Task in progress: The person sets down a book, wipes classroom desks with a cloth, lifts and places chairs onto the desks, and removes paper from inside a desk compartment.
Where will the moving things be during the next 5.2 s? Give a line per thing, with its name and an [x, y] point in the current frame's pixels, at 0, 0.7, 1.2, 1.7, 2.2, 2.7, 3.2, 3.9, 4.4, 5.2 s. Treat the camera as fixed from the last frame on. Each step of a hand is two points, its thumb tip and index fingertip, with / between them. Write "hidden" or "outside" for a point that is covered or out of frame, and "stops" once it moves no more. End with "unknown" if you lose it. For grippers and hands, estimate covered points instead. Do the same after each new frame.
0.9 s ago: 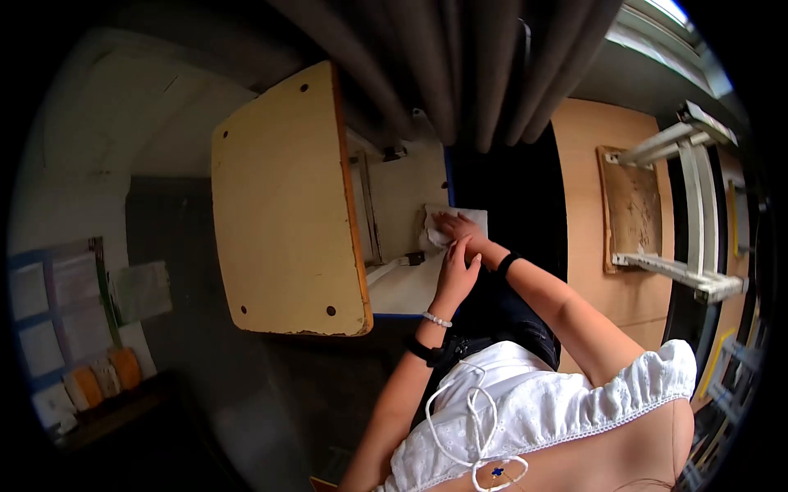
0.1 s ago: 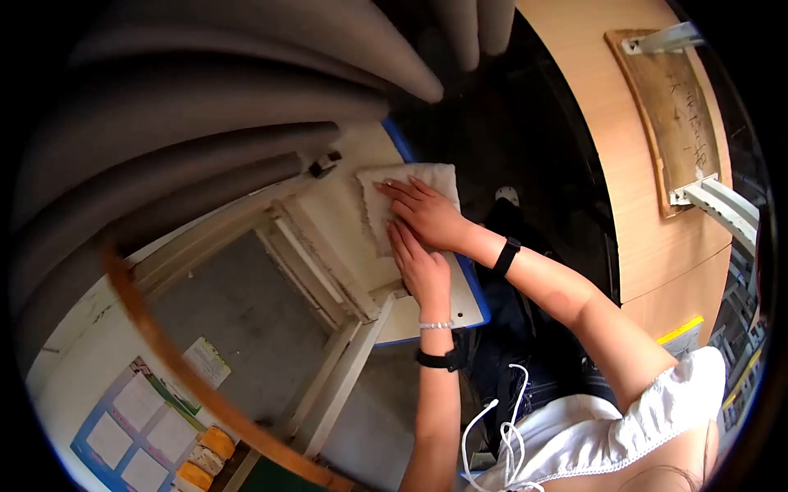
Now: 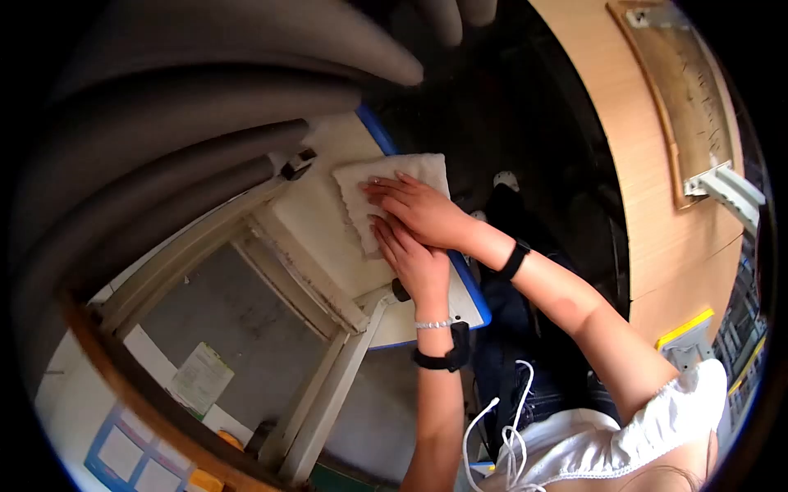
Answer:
white folded cloth: [392, 199] [404, 223] [418, 239] [414, 222] [414, 223] [418, 223] [419, 222] [420, 221] [421, 221] [405, 231]
tan paper notebook with green writing: hidden [389, 169] [389, 169] [389, 169] [364, 161] [401, 141] [416, 149] [414, 151] [422, 140] [479, 139]
left hand: [427, 234]/[387, 213] [471, 246]/[430, 238] [472, 245]/[429, 242] [462, 253]/[424, 248] [468, 251]/[422, 249] [471, 248]/[424, 244] [471, 248]/[425, 243] unknown
right hand: [390, 220]/[377, 200] [432, 254]/[430, 229] [427, 296]/[409, 263] [389, 211]/[389, 200] [368, 216]/[366, 210] [403, 181]/[398, 164] [432, 176]/[423, 162] [433, 174]/[425, 162] [433, 189]/[419, 176] [490, 153]/[478, 138]

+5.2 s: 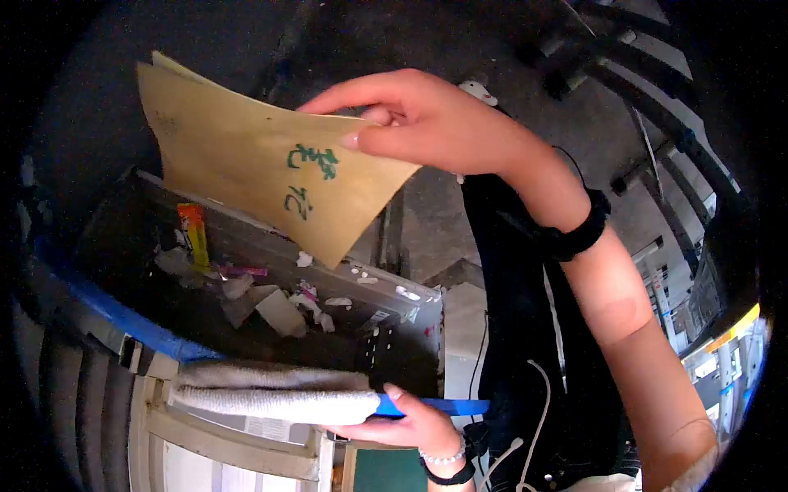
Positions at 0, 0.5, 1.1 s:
tan paper notebook with green writing: [273, 160] [317, 142] [247, 188]
left hand: [385, 386]/[318, 417] [367, 423]/[317, 419] [377, 407]/[311, 424]
right hand: [350, 146]/[310, 124] [357, 134]/[317, 113] [396, 184]/[316, 60]

